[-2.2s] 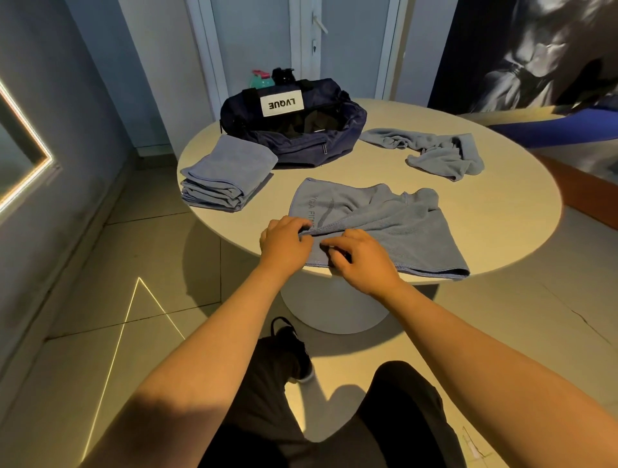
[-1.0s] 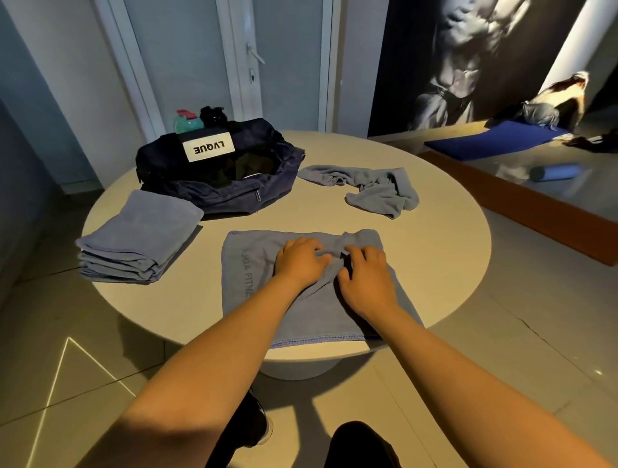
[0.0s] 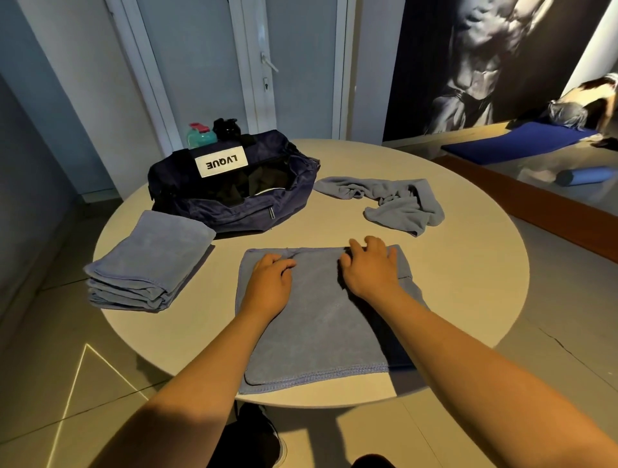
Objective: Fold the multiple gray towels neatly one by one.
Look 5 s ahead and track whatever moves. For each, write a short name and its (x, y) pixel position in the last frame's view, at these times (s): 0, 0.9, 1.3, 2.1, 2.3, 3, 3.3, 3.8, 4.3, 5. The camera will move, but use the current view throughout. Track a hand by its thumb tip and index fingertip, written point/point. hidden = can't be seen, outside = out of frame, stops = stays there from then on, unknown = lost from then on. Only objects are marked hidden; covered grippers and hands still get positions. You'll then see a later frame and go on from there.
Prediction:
gray towel: (323, 311) (321, 296) (344, 313) (338, 310) (330, 311) (325, 319) (325, 318) (318, 318) (317, 322) (318, 315)
left hand: (286, 269)/(293, 262) (375, 274)/(371, 258) (350, 274)/(349, 270) (237, 309)/(243, 292) (232, 308)/(242, 291) (239, 305)/(247, 304) (240, 308)/(238, 313) (230, 321)/(221, 294) (217, 343)/(227, 332) (200, 356)/(226, 330)
right hand: (348, 254)/(354, 245) (384, 289)/(393, 268) (384, 300)/(398, 281) (237, 325)/(249, 320) (256, 328)/(251, 321) (248, 344)/(233, 333) (262, 348)/(259, 339) (249, 361)/(261, 323) (260, 364)/(264, 347) (247, 363)/(267, 352)

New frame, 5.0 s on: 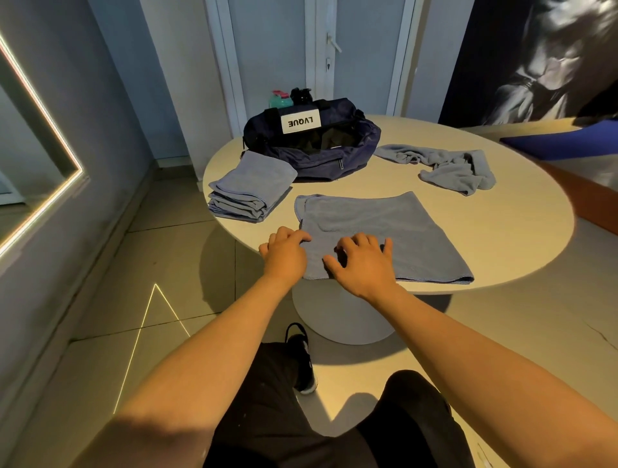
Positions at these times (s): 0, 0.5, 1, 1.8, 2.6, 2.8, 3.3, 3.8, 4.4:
gray towel: (381, 230) (383, 233) (384, 233) (369, 240) (369, 242) (375, 235) stops
left hand: (290, 250)/(308, 238) (312, 204)/(313, 210) (310, 203)/(311, 194) (315, 206)/(313, 195) (317, 202)/(306, 189) (317, 204)/(313, 196) (301, 199)/(305, 189) (305, 198)/(293, 178) (297, 205)/(304, 188)
right hand: (328, 253)/(339, 253) (329, 213)/(332, 208) (326, 214)/(335, 201) (333, 202)/(343, 194) (328, 205)/(346, 192) (323, 202)/(331, 194) (324, 197)/(324, 190) (312, 198)/(308, 191) (319, 206)/(319, 200)

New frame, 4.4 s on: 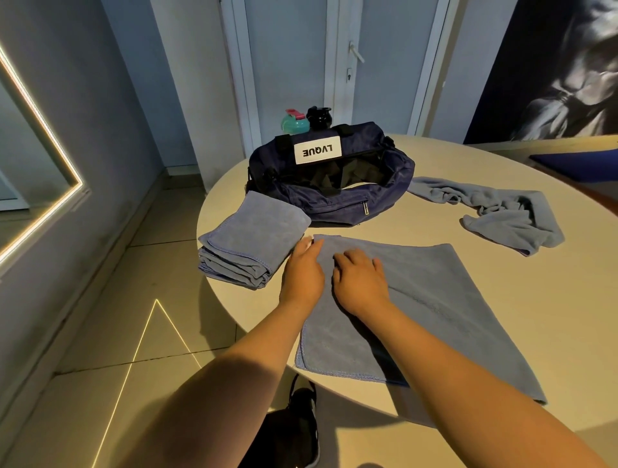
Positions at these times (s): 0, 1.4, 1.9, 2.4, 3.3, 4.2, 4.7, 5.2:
gray towel: (404, 307) (392, 315) (395, 327) (368, 308) (344, 310) (355, 301) stops
left hand: (309, 262)/(319, 239) (346, 344)/(361, 320) (428, 392)/(428, 387) (351, 313)/(360, 310) (334, 284)/(334, 283) (331, 256)/(344, 245) (336, 255)/(325, 229) (335, 256)/(336, 228)
right hand: (338, 267)/(338, 255) (452, 364)/(450, 351) (505, 379)/(485, 359) (404, 286)/(382, 263) (375, 306)/(369, 282) (389, 273)/(388, 259) (374, 274)/(386, 254) (382, 239)/(374, 227)

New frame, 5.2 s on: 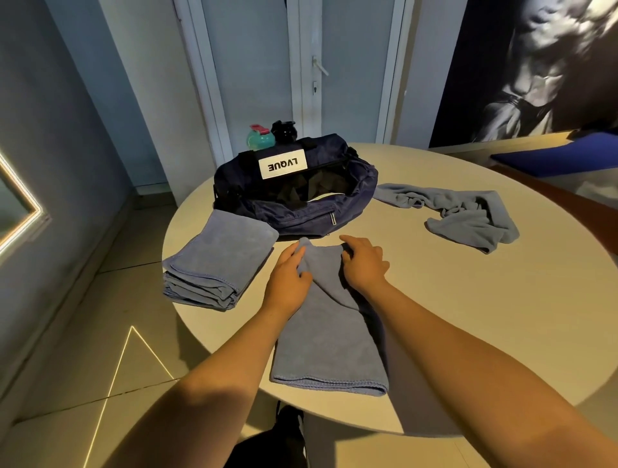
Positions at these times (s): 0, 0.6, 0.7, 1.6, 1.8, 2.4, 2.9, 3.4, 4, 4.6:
gray towel: (326, 317) (326, 315) (326, 314) (330, 308) (335, 314) (376, 318) (374, 327) (370, 327) stops
left hand: (305, 269)/(303, 241) (298, 265)/(299, 243) (300, 266)/(303, 246) (300, 331)/(308, 313) (311, 339)/(318, 316) (382, 311)/(390, 298) (392, 280)/(395, 268) (377, 263)/(386, 268) (378, 261)/(373, 254) (370, 248)/(374, 249)
right hand: (349, 248)/(341, 236) (343, 251)/(346, 251) (337, 269)/(340, 266) (348, 328)/(355, 302) (361, 336)/(358, 314) (417, 330)/(415, 327) (414, 326)/(403, 299) (408, 326)/(400, 298) (405, 331)/(399, 301) (393, 334)/(392, 301)

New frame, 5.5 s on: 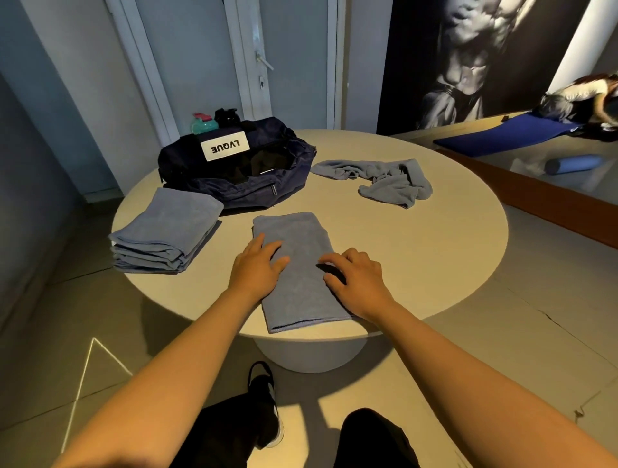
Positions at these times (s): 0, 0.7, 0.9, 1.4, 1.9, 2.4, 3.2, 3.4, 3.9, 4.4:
gray towel: (300, 270) (291, 257) (293, 260) (301, 272) (301, 254) (292, 244) (290, 246) (292, 247) (268, 249) (167, 192)
left hand: (284, 256)/(279, 243) (295, 305)/(291, 291) (292, 304)/(289, 285) (282, 264)/(278, 257) (277, 250)/(274, 223) (266, 246)/(263, 221) (258, 249)/(265, 238) (264, 249)/(265, 243) (249, 259)/(248, 235) (146, 203)/(118, 186)
right hand: (326, 271)/(319, 259) (316, 309)/(313, 285) (327, 287)/(321, 272) (330, 275)/(330, 265) (329, 228)/(343, 213) (313, 238)/(310, 225) (313, 251)/(316, 241) (316, 252)/(317, 241) (290, 250)/(280, 242) (194, 175)/(207, 161)

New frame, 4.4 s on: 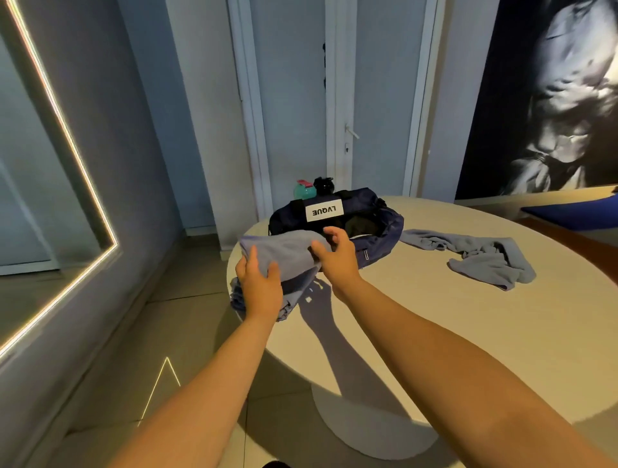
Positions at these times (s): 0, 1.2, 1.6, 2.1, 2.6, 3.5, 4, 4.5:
gray towel: (285, 254) (284, 264) (277, 264) stops
gray towel: (480, 256) (480, 256) (480, 256) (480, 256) (478, 273) (424, 307) (428, 315) (421, 313)
left hand: (272, 263)/(253, 247) (281, 279)/(274, 266) (368, 290)/(369, 277) (441, 294)/(439, 284) (443, 292)/(446, 284) (421, 345)/(419, 346) (392, 335)/(394, 332) (394, 343)/(394, 336)
right hand: (312, 244)/(322, 232) (301, 280)/(290, 281) (392, 289)/(390, 280) (476, 292)/(477, 284) (470, 319)/(459, 314) (442, 352)/(433, 341) (427, 356)/(420, 347) (430, 350)/(434, 340)

